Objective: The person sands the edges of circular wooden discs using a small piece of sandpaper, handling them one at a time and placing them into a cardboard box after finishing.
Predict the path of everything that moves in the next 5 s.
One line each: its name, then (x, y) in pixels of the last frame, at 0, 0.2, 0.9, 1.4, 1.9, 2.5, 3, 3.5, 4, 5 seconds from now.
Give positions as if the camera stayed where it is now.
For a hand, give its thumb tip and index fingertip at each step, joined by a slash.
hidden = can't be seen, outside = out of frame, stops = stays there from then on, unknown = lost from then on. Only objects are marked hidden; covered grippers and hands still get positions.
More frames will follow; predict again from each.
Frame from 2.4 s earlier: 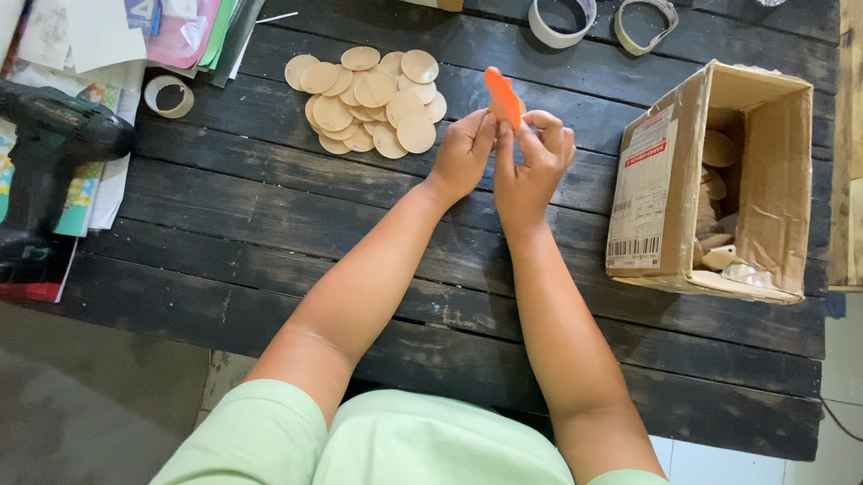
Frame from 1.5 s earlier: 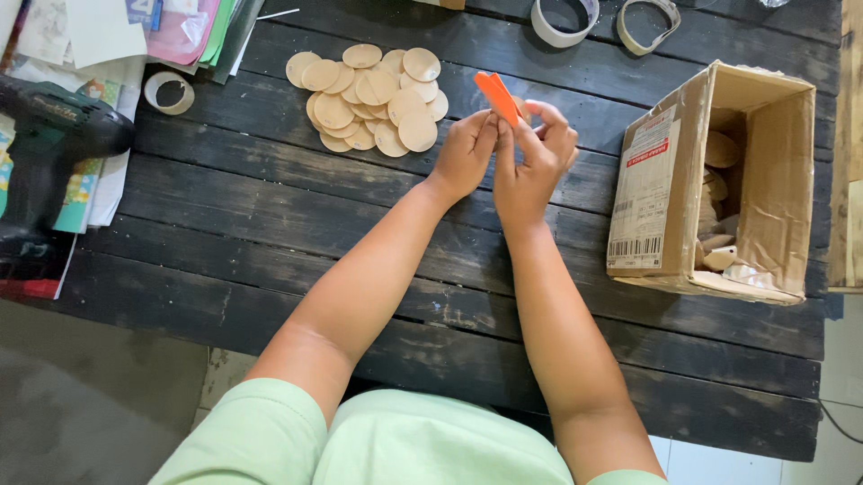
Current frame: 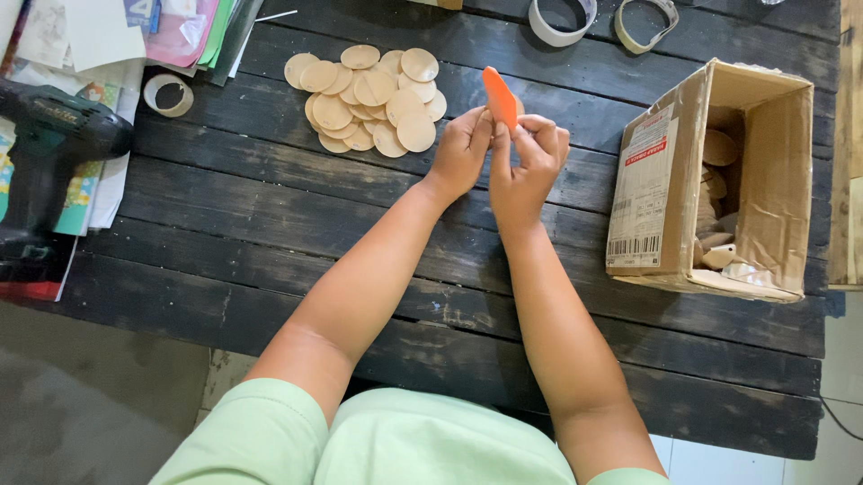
orange sandpaper piece: (500, 98) (508, 95) (525, 94) (496, 98) (496, 99) (496, 99) (516, 94) (517, 92) (525, 89) (484, 101)
round wooden disc: (507, 109) (503, 114) (506, 117) (504, 105) (503, 105) (504, 107) (503, 114) (504, 116) (509, 122) (492, 95)
left hand: (491, 108)/(497, 139) (493, 110)/(499, 137) (490, 112)/(492, 142) (482, 106)/(492, 134) (485, 106)/(493, 129) (485, 106)/(500, 127) (489, 110)/(495, 136) (492, 111)/(494, 140) (494, 114)/(495, 145) (474, 105)/(492, 116)
right hand: (502, 123)/(498, 134) (513, 120)/(510, 136) (522, 122)/(518, 134) (501, 125)/(496, 136) (496, 125)/(493, 136) (500, 124)/(496, 141) (517, 121)/(515, 132) (521, 117)/(516, 132) (525, 112)/(523, 124) (486, 130)/(485, 134)

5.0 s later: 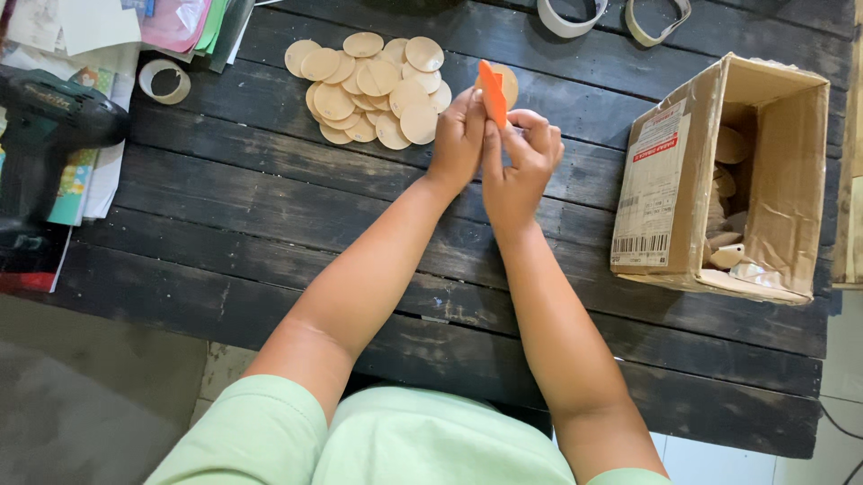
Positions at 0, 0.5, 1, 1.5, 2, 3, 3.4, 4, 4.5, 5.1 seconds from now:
orange sandpaper piece: (492, 93) (501, 92) (505, 91) (509, 90) (517, 87) (526, 84) (531, 84) (550, 85) (576, 85) (572, 87)
round wooden disc: (500, 86) (506, 92) (511, 99) (513, 103) (512, 109) (517, 123) (516, 120) (512, 108) (465, 66) (472, 76)
left hand: (481, 96)/(499, 108) (488, 95)/(495, 124) (496, 99)/(502, 126) (495, 101)/(503, 132) (502, 102)/(503, 135) (503, 113)/(510, 139) (502, 108)/(503, 141) (496, 108)/(490, 136) (464, 86)/(484, 103) (455, 95)/(477, 113)
right hand: (494, 123)/(493, 127) (501, 121)/(498, 124) (503, 119)/(501, 121) (514, 116)/(512, 124) (524, 113)/(517, 117) (532, 109)/(534, 110) (529, 111)/(529, 115) (546, 115)/(543, 121) (572, 112)/(558, 128) (568, 117)/(555, 138)

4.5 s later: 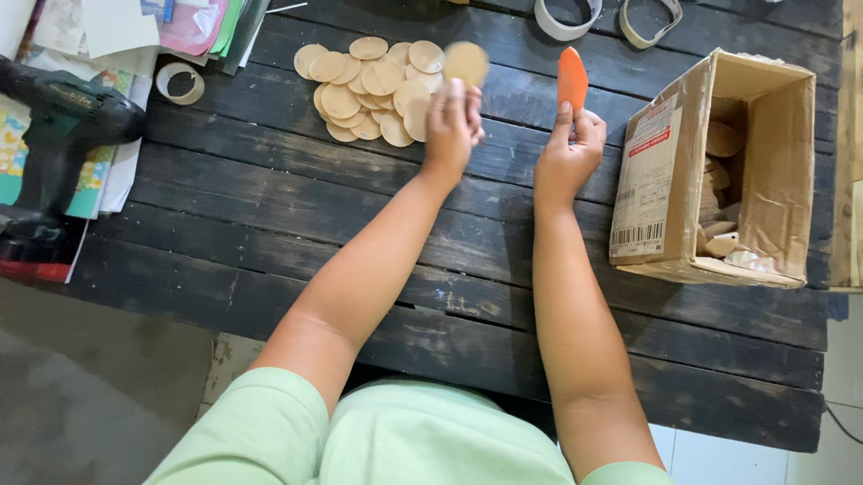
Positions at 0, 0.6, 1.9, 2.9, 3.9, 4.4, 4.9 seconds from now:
orange sandpaper piece: (572, 81) (568, 82) (509, 83) (499, 86) (498, 87) (498, 87) (509, 87)
round wooden disc: (465, 65) (472, 73) (505, 97) (514, 106) (507, 90) (506, 89) (503, 95)
left hand: (465, 83)/(484, 100) (456, 92)/(477, 109) (496, 104)/(500, 125) (502, 110)/(507, 133) (487, 98)/(495, 119) (489, 96)/(501, 107) (492, 100)/(496, 123)
right hand: (569, 107)/(556, 123) (564, 111)/(553, 131) (517, 111)/(518, 117) (514, 110)/(506, 101) (504, 117)/(498, 116) (502, 118)/(502, 126) (516, 115)/(517, 110)

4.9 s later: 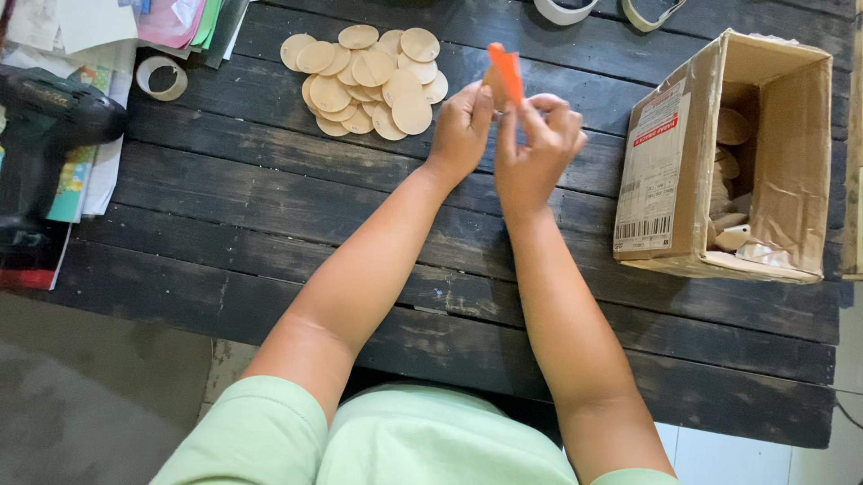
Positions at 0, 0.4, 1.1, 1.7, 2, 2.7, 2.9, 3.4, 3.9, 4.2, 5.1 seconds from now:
orange sandpaper piece: (507, 75) (536, 69) (537, 67) (580, 67) (575, 65) (561, 66) (559, 67) (560, 60) (557, 60) (558, 60) (588, 58)
round wooden disc: (500, 85) (511, 94) (512, 91) (504, 85) (475, 61) (383, 46) stops
left hand: (489, 90)/(494, 115) (493, 95)/(496, 121) (496, 97)/(500, 122) (487, 92)/(493, 120) (467, 80)/(483, 103) (472, 104)/(486, 106) (519, 115)/(531, 128) (763, 199)/(772, 186) (743, 184)/(753, 198) (710, 230)/(740, 211) (533, 80)/(536, 61)
right hand: (514, 105)/(516, 101) (529, 99)/(528, 99) (532, 99)/(528, 108) (567, 96)/(557, 111) (571, 96)/(553, 112) (557, 97)/(545, 104) (551, 95)/(552, 94) (556, 92)/(551, 94) (553, 93)/(547, 94) (554, 92)/(548, 95) (574, 93)/(564, 96)

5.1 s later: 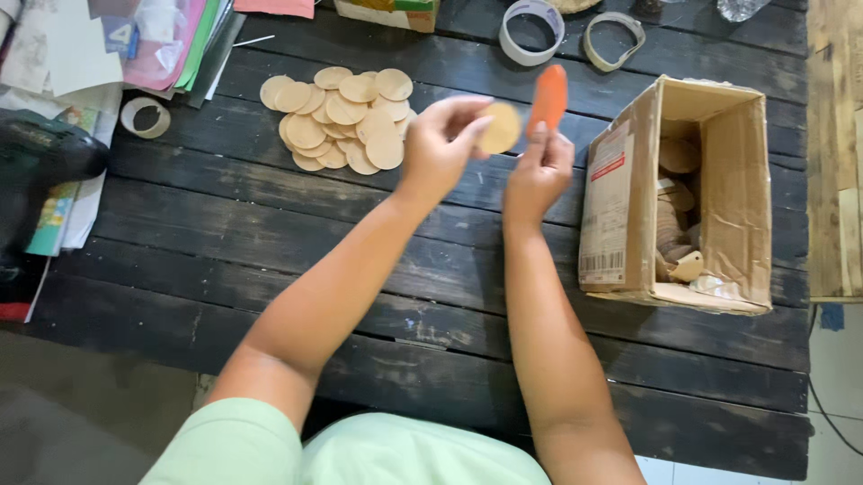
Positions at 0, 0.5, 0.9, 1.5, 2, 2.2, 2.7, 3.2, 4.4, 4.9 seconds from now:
orange sandpaper piece: (549, 100) (539, 96) (506, 95) (511, 108) (501, 134) (503, 132) (520, 114) (525, 116) (486, 111) (481, 115)
round wooden disc: (498, 128) (479, 128) (481, 136) (476, 133) (478, 138) (481, 136) (482, 132) (475, 126) (472, 128) (467, 127)
left hand: (492, 123)/(495, 105) (462, 132)/(460, 118) (467, 138)/(467, 132) (462, 134)/(462, 128) (461, 133)/(461, 129) (462, 134)/(462, 127) (463, 133)/(463, 129) (460, 131)/(458, 125) stops
right hand: (538, 131)/(530, 134) (536, 126)/(535, 123) (507, 128)/(492, 128) (507, 130)/(492, 142) (514, 131)/(500, 142) (514, 133)/(498, 141) (517, 128)/(501, 136) (519, 131)/(503, 132) (483, 138)/(481, 131) (481, 145)/(478, 143)

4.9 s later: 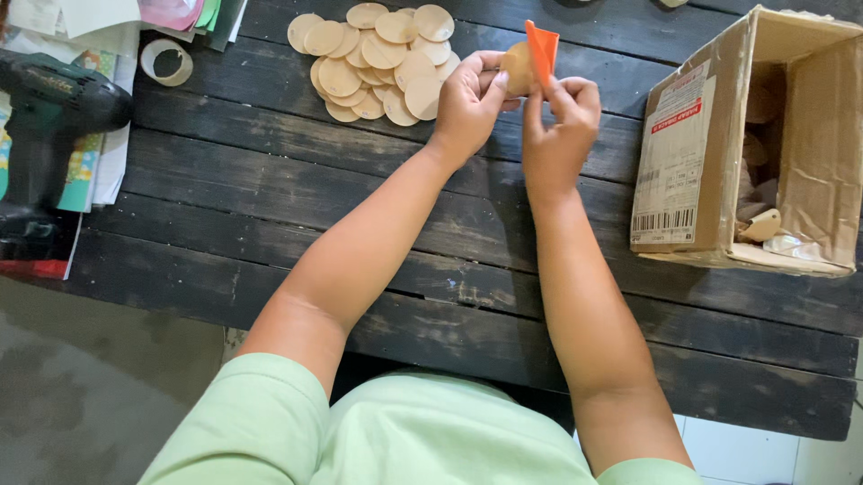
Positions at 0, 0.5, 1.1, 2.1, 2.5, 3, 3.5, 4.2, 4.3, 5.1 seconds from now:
orange sandpaper piece: (542, 54) (514, 57) (525, 52) (513, 56) (516, 53) (504, 54) (521, 49) (549, 41) (564, 40) (557, 73)
round wooden disc: (522, 69) (526, 65) (529, 68) (527, 64) (529, 66) (528, 69) (529, 68) (518, 70) (517, 66) (506, 93)
left hand: (507, 74)/(515, 65) (515, 73)/(517, 65) (513, 74)/(520, 69) (510, 70)/(517, 67) (516, 74)/(521, 66) (512, 82)/(518, 78) (519, 79)/(524, 70) (505, 77)/(511, 62) (500, 74)/(506, 59) (491, 104)/(496, 77)
right hand: (540, 89)/(535, 87) (522, 90)/(518, 92) (523, 86)/(525, 75) (517, 88)/(514, 69) (532, 84)/(530, 81) (522, 84)/(516, 75) (532, 88)/(530, 76) (546, 79)/(535, 82) (555, 78)/(545, 111) (553, 107)/(552, 120)

